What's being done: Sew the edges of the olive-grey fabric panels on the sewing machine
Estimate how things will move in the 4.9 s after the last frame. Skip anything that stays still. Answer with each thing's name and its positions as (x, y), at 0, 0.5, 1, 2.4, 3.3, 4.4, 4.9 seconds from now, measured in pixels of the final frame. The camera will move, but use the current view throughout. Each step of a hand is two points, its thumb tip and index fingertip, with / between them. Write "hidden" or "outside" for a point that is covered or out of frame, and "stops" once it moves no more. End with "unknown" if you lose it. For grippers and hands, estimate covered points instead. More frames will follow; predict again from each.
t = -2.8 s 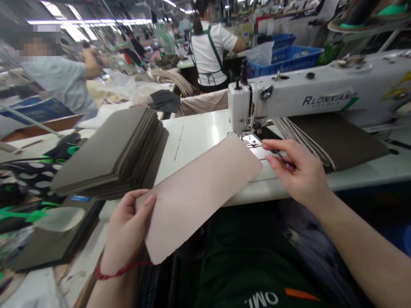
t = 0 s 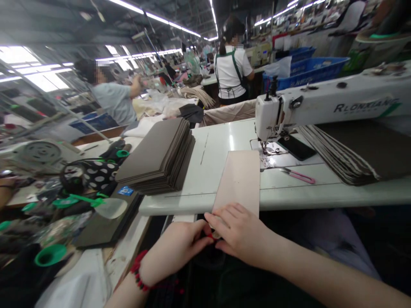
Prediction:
olive-grey fabric panel with beige back: (239, 188) (237, 198) (236, 193) (247, 222) (248, 230) (126, 86) (147, 107)
red lighter: (211, 234) (249, 180) (259, 222) (250, 192) (258, 179) (272, 183) (260, 211)
left hand: (207, 239)/(205, 238) (221, 182)/(217, 179) (227, 187)/(225, 185) (244, 201)/(240, 186) (240, 205)/(235, 188) (94, 83)/(94, 66) (165, 106)/(160, 98)
right hand: (217, 240)/(208, 216) (251, 183)/(249, 185) (255, 228)/(261, 228) (250, 177)/(256, 203) (241, 189)/(255, 190) (256, 188)/(264, 196) (249, 219)/(258, 224)

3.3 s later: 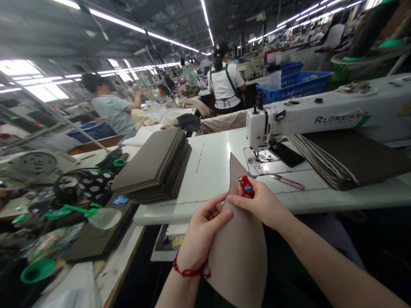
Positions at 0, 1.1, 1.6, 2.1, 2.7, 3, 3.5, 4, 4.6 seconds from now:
olive-grey fabric panel with beige back: (239, 236) (128, 104) (146, 120) (161, 142) (151, 151) stops
olive-grey fabric panel with beige back: (356, 154) (356, 154) (356, 154) (356, 154) (356, 154) (356, 154) (356, 154) (372, 147) (315, 189)
pink-handled thread snips: (288, 182) (288, 182) (288, 182) (288, 182) (288, 182) (301, 182) (341, 182) (388, 185) (366, 186)
red lighter: (247, 187) (259, 190) (250, 217) (213, 237) hidden hidden hidden hidden hidden
small white drawer: (170, 243) (170, 243) (170, 243) (170, 243) (170, 241) (172, 229) hidden hidden hidden
left hand: (230, 212)/(227, 196) (100, 105)/(100, 90) (162, 120)/(158, 112) (175, 139)/(170, 135) (163, 248)/(168, 234) (181, 234)/(181, 221) unknown
right hand: (231, 196)/(244, 197) (244, 194)/(251, 202) (239, 225)/(248, 230) (214, 240)/(214, 243) (211, 227)/(202, 225) (273, 186)/(269, 177) (333, 185)/(328, 177) (405, 178)/(370, 165) (354, 248)/(348, 257)

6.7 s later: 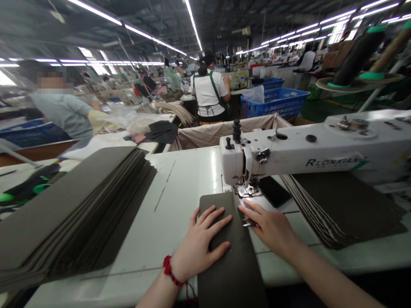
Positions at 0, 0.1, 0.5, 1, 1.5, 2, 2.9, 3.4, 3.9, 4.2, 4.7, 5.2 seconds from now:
olive-grey fabric panel with beige back: (228, 252) (227, 252) (228, 252) (224, 230) (221, 211) (218, 195) (214, 171) (212, 171) (212, 171) (211, 174) (210, 172) (176, 228)
pink-handled thread snips: (250, 223) (250, 223) (249, 223) (249, 223) (250, 223) (250, 223) (252, 224) (250, 223) (249, 224) (249, 224) (254, 224) (287, 247)
right hand: (255, 222)/(240, 207) (255, 222)/(240, 207) (256, 222)/(240, 207) (258, 223)/(241, 207) (255, 222)/(241, 207) (257, 223)/(241, 207) (258, 223)/(241, 207) (259, 224)/(240, 208) (259, 225)/(240, 209) (255, 225)/(239, 208) (251, 224)/(240, 208) (275, 243)/(262, 226)

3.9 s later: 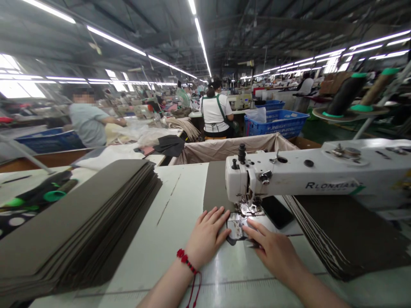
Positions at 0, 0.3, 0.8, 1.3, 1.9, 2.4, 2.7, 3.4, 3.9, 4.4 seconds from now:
olive-grey fabric panel with beige back: (217, 187) (216, 190) (215, 187) (178, 245) (215, 278) (212, 290) (215, 291) (218, 292) (218, 283) outside
pink-handled thread snips: (253, 245) (251, 244) (253, 241) (286, 265) outside outside outside outside outside outside
left hand: (230, 230)/(232, 212) (228, 230)/(231, 213) (226, 225)/(230, 211) (177, 259)/(183, 237) (196, 286)/(212, 270) outside outside outside outside outside/(133, 307)
right hand: (263, 246)/(244, 227) (259, 247)/(243, 227) (255, 245)/(244, 227) (280, 268)/(267, 248) outside outside outside outside outside/(278, 304) outside/(318, 303)

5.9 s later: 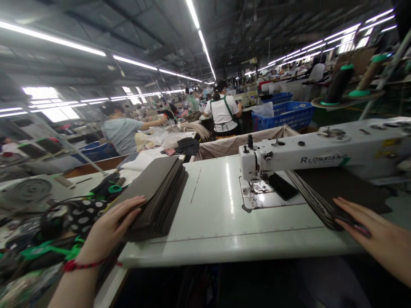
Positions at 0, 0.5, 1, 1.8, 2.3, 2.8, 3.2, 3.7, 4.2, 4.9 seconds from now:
olive-grey fabric panel with beige back: (344, 188) (341, 191) (279, 252) (241, 243) (248, 231) (248, 225) (247, 223) (246, 219) (242, 205) (238, 188)
pink-handled thread snips: hidden (359, 227) (308, 218) (256, 209) (264, 210) stops
left hand: (138, 214)/(145, 201) (211, 234)/(221, 221) (266, 232)/(249, 208) (239, 239)/(244, 217) (249, 215)/(247, 196) (249, 214)/(248, 195) (248, 213)/(247, 195) (245, 210)/(246, 194) unknown

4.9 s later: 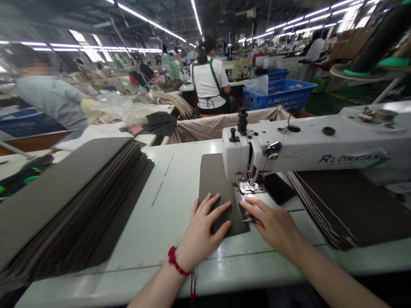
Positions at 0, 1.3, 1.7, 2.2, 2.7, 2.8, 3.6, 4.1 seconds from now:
olive-grey fabric panel with beige back: (220, 190) (214, 167) (214, 167) (213, 168) (211, 179) (211, 178) (211, 260) (221, 259)
pink-handled thread snips: (252, 220) (253, 219) (253, 219) (253, 218) (253, 219) (254, 218) (316, 302) (321, 301)
left hand: (225, 222)/(231, 204) (229, 220)/(227, 198) (228, 219)/(227, 198) (229, 220)/(227, 199) (211, 204)/(203, 189) (211, 205)/(206, 190) (209, 256)/(223, 233) (297, 286)/(302, 274)
right hand: (261, 219)/(243, 203) (261, 219)/(242, 203) (261, 219)/(243, 203) (261, 219)/(243, 203) (261, 220)/(245, 203) (261, 220)/(246, 205) (302, 294)/(296, 298) outside/(314, 305)

